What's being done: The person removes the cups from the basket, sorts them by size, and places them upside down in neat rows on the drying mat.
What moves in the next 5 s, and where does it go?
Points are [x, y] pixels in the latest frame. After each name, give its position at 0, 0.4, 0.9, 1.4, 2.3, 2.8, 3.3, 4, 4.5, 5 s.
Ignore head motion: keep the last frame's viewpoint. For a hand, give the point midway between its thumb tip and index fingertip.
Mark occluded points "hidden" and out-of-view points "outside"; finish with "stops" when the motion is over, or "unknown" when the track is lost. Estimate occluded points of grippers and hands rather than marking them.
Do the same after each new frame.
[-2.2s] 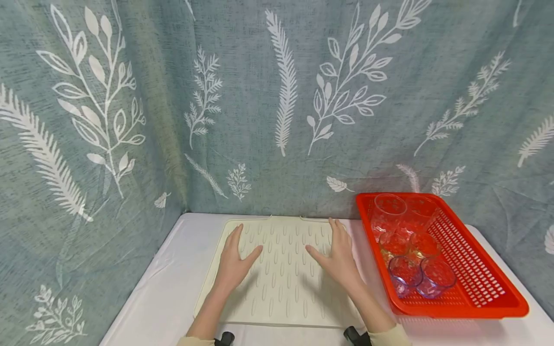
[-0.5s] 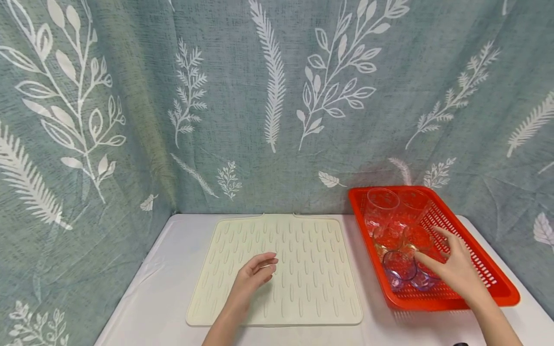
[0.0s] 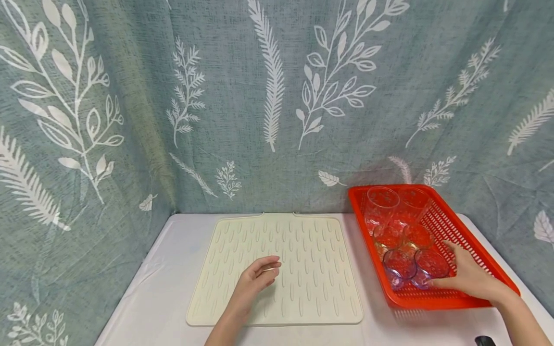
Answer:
small blue transparent cup: [428, 269] [428, 269] [429, 268] [431, 276] [437, 254] [389, 243] [342, 251] [311, 266] [301, 272] [297, 279]
left hand: [268, 260] [269, 261] [268, 262] [265, 263] [264, 264] [267, 260] [268, 260] [271, 262] [276, 261] [284, 267]
right hand: [420, 257] [419, 268] [412, 269] [412, 273] [413, 247] [369, 238] [327, 247] [298, 263] [290, 271] [286, 276]

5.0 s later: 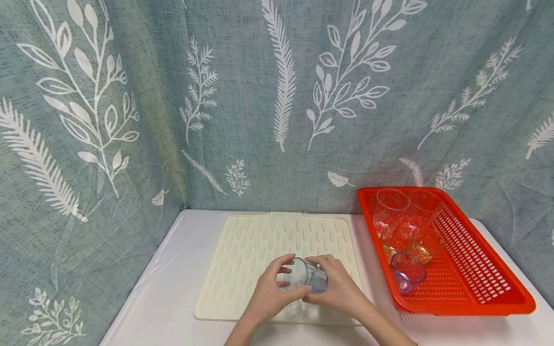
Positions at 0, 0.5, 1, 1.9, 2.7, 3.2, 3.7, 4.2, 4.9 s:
small blue transparent cup: [305, 277] [307, 275] [301, 270] [293, 267] [293, 266] [286, 263] [272, 243] [257, 234] [251, 226]
left hand: [291, 266] [287, 263] [277, 258] [261, 252] [204, 247] stops
right hand: [292, 274] [293, 273] [295, 260] [290, 260] [289, 258] [282, 253] [266, 233] [247, 222] [240, 217]

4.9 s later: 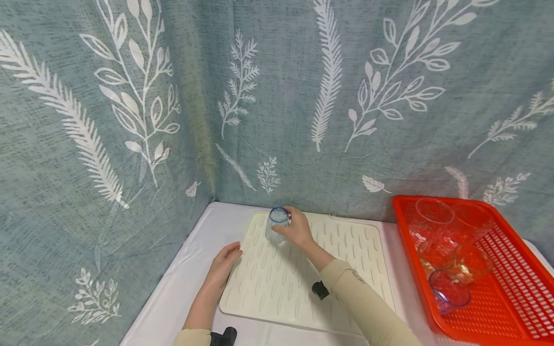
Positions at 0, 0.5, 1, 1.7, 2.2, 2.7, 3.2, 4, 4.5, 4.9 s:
right hand: [268, 215] [267, 217] [274, 219] [298, 227] [333, 235] [392, 242] [438, 260] [447, 286] [437, 289] [433, 287]

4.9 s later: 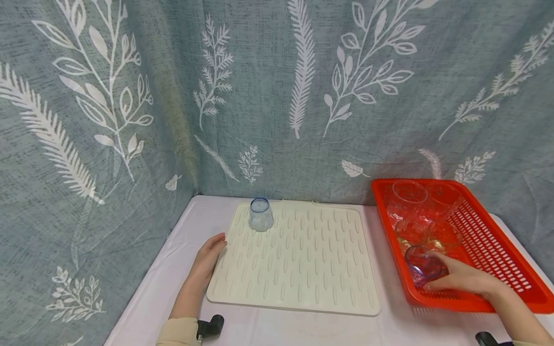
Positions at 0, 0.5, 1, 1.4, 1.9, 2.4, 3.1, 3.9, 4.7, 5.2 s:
small blue transparent cup: [423, 265] [424, 265] [424, 263] [429, 257] [436, 246] [413, 236] [350, 247] [327, 260] [320, 269] [319, 267]
left hand: [216, 236] [216, 236] [217, 235] [216, 236] [217, 236] [217, 236] [220, 237] [282, 239] [304, 256] [300, 254]
right hand: [409, 264] [408, 261] [407, 264] [411, 257] [417, 244] [395, 234] [334, 247] [315, 259] [305, 267] [305, 265]

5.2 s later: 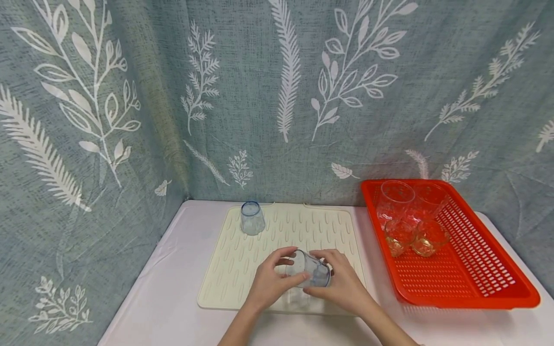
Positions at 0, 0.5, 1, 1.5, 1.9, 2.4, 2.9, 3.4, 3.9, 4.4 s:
small blue transparent cup: [308, 269] [305, 258] [300, 256] [298, 256] [301, 256] [304, 247] [294, 229] [283, 220] stops
left hand: [290, 256] [279, 246] [273, 244] [253, 241] [212, 237] [208, 243] stops
right hand: [295, 267] [302, 250] [299, 250] [296, 251] [299, 250] [300, 241] [289, 220] [275, 211] [271, 210] [270, 211]

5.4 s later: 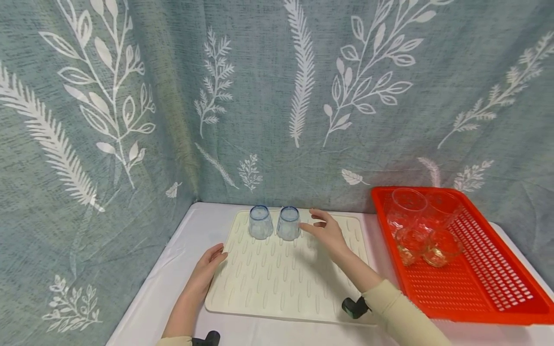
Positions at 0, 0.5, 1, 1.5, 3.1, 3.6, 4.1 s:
right hand: [293, 215] [325, 216] [369, 218] [406, 226] [423, 244] [426, 245] unknown

